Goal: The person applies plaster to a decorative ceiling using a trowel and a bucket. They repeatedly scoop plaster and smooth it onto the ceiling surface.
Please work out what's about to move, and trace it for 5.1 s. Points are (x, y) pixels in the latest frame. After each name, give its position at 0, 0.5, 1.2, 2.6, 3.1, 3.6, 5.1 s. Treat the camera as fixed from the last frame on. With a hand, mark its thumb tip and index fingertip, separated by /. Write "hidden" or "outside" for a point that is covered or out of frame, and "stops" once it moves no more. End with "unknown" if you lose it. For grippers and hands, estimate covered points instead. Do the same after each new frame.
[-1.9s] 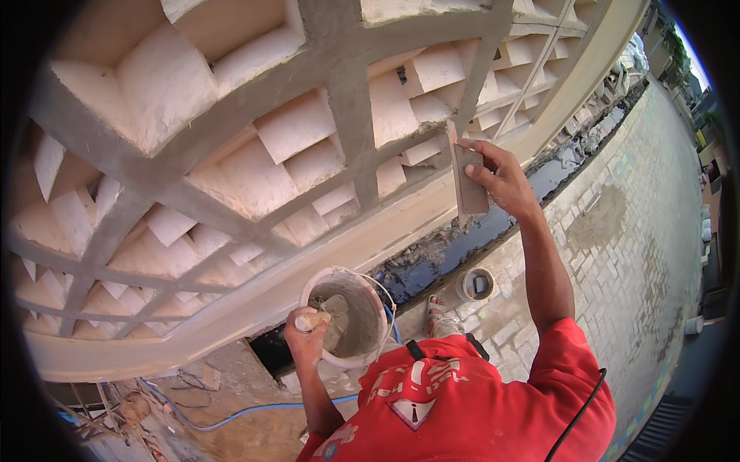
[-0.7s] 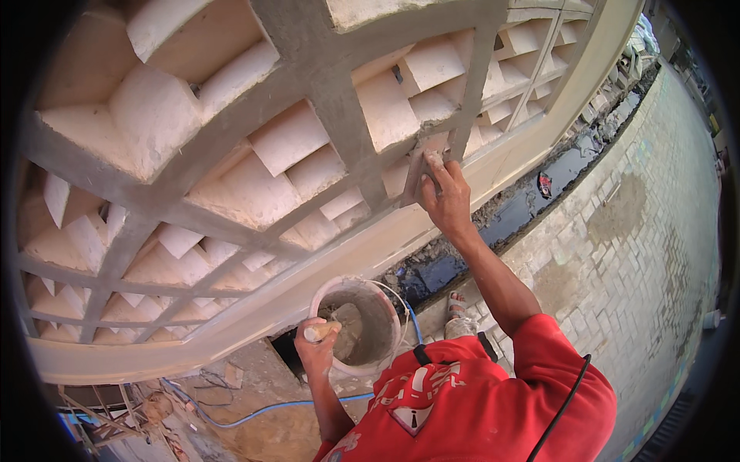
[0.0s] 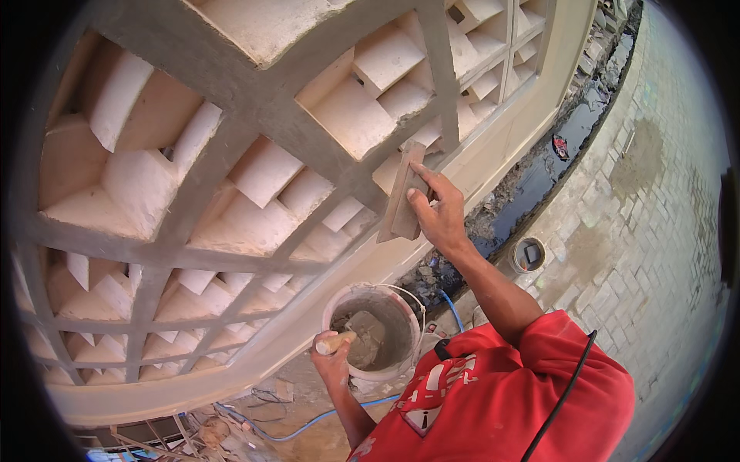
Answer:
rectangular plastering float: (401, 194) (392, 199) (398, 160) (441, 159) (386, 201) (346, 220) (388, 161)
right hand: (416, 189)/(416, 162) (406, 192)/(406, 166) (416, 156)/(419, 133) (451, 159)/(455, 127) (400, 199)/(400, 170) (361, 217)/(364, 188) (407, 163)/(410, 137)

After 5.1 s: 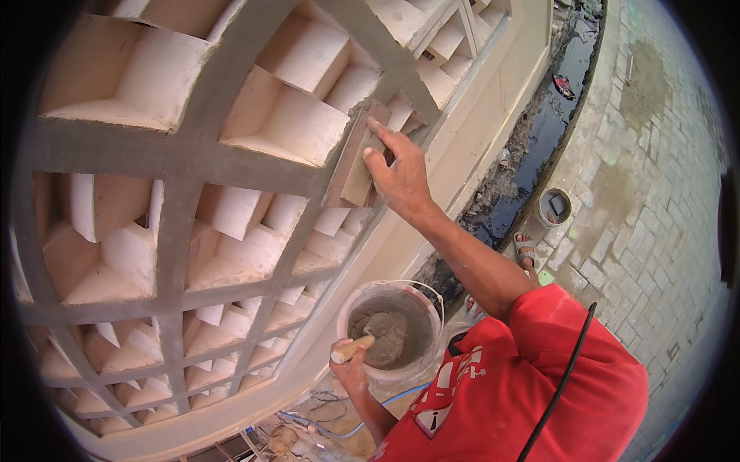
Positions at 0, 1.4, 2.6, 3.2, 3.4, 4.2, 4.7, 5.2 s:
rectangular plastering float: (357, 157) (379, 120) (462, 87) (432, 50) (440, 60) (489, 159) (482, 241) (477, 277)
white plaster bucket with wire handle: (390, 331) (416, 319) (417, 309) (443, 293) (444, 294) (437, 302) (432, 290) (445, 283)
small wooden-handled trowel: (363, 343) (388, 335) (391, 323) (419, 312) (422, 313) (418, 319) (407, 303) (421, 291)
left hand: (363, 346)/(350, 341) (389, 338)/(375, 334) (393, 326)/(379, 322) (420, 315)/(405, 313) (424, 316)/(409, 314) (420, 319)/(405, 319) (412, 305)/(396, 303) (426, 297)/(412, 293)
right hand: (376, 153)/(375, 125) (398, 120)/(395, 93) (471, 69)/(442, 54) (427, 32)/(394, 34) (435, 41)/(400, 40) (493, 136)/(465, 131) (477, 234)/(457, 225) (473, 274)/(467, 270)

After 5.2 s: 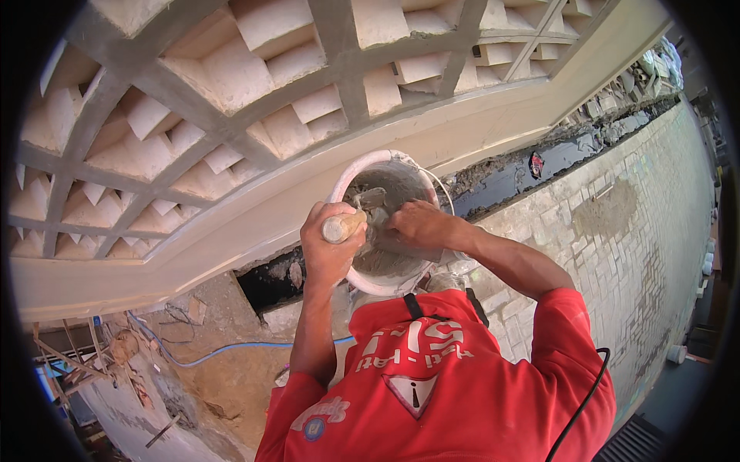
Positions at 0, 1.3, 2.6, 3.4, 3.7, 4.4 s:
rectangular plastering float: (402, 243) (419, 259) (384, 256) (377, 247) (378, 244) (369, 239)
white plaster bucket with wire handle: (385, 222) (407, 252) (372, 251) (364, 244) (364, 240) (357, 233)
small wooden-handled trowel: (357, 218) (394, 263) (352, 257) (345, 249) (346, 244) (338, 238)
left hand: (358, 227)/(350, 214) (394, 275)/(387, 265) (360, 264)/(345, 260) (352, 255)/(338, 251) (352, 251)/(338, 246) (343, 246)/(329, 240)
right hand: (401, 237)/(395, 232) (463, 254)/(463, 251) (446, 62)/(415, 33) (459, 58)/(431, 30) (452, 65)/(419, 35) (464, 60)/(431, 30)

